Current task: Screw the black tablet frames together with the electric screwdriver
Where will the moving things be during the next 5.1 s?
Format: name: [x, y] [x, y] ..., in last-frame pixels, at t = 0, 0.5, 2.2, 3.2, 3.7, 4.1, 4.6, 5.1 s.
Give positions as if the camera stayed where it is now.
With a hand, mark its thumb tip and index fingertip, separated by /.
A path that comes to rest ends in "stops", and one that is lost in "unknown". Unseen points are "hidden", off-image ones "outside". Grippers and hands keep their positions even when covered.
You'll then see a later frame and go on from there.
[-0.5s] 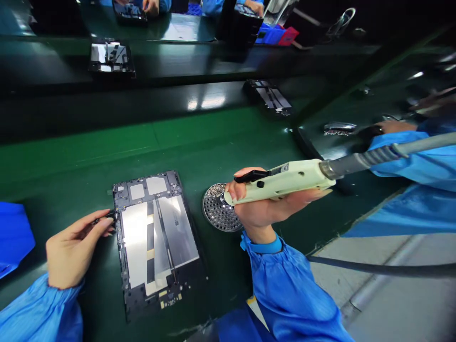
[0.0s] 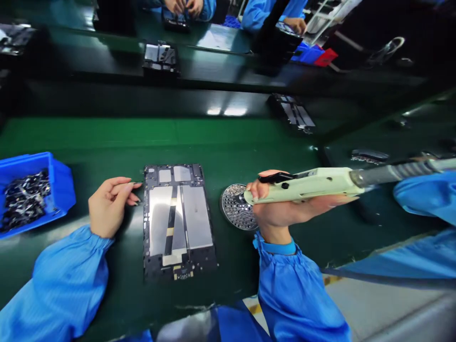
cream electric screwdriver: [303, 185] outside hidden [306, 190] [254, 167] [208, 146] [144, 117] [138, 128]
left hand: [137, 184]/[131, 180] [146, 188]/[147, 189] [192, 220]/[193, 224] [190, 224]/[195, 225] [148, 168]/[145, 172] [147, 168]/[146, 173] [149, 168]/[148, 171] [149, 169]/[150, 171]
right hand: [359, 196]/[266, 177] [229, 326]/[199, 303] unknown

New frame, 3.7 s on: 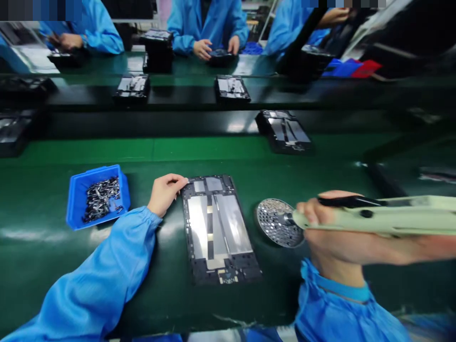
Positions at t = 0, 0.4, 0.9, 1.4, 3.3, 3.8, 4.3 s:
cream electric screwdriver: [294, 179] [251, 161] [202, 140] [191, 147] hidden outside [392, 202]
black tablet frame: [218, 228] [218, 228] [218, 228] [218, 228] [178, 126] [184, 121] [184, 121]
black tablet frame: [285, 130] [285, 130] [285, 130] [285, 130] [285, 130] [255, 141] [210, 158]
left hand: [187, 179]/[184, 182] [184, 179]/[183, 183] [185, 179]/[184, 181] [184, 180]/[186, 181] [180, 149]/[183, 137] unknown

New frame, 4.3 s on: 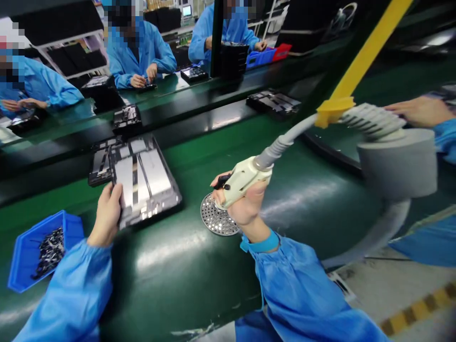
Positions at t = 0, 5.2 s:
black tablet frame: [145, 181] [166, 246]
left hand: [123, 195]/[124, 192] [127, 222]/[136, 221]

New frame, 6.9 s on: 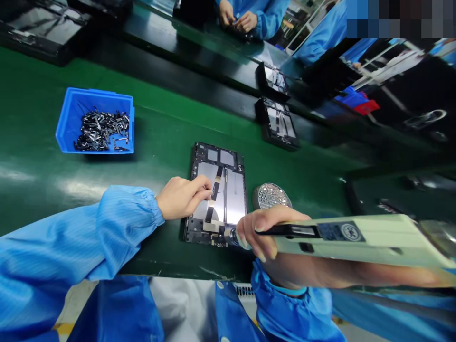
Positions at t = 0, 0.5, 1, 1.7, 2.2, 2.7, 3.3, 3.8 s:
cream electric screwdriver: [342, 238] hidden hidden [372, 185] [369, 181] [401, 168] [249, 81] [231, 88]
left hand: [208, 191]/[209, 191] [206, 246]/[212, 249] [213, 233]/[223, 236] [195, 129]/[187, 128] [203, 128]/[189, 131] [199, 136]/[191, 141] [192, 140]/[191, 142] [188, 142]/[190, 144]

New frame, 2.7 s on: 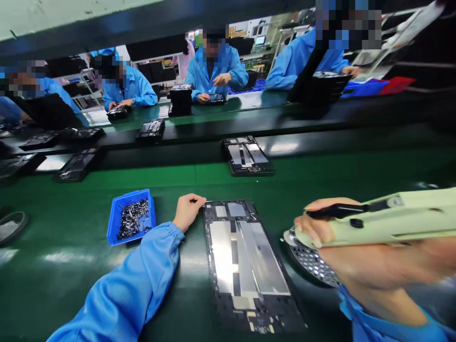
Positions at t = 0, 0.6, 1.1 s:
cream electric screwdriver: [381, 219] [217, 170] [209, 175]
right hand: outside/[326, 210] [225, 158]/[198, 175] [214, 164]/[195, 180]

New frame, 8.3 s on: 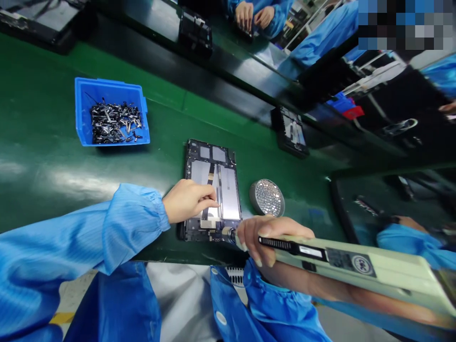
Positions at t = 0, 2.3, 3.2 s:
cream electric screwdriver: [342, 265] [359, 116] [240, 82]
left hand: [218, 204]/[212, 205] [192, 137]/[183, 141] [184, 141]/[183, 145]
right hand: [292, 233]/[261, 230] [445, 119]/[285, 119] [276, 68]/[206, 92]

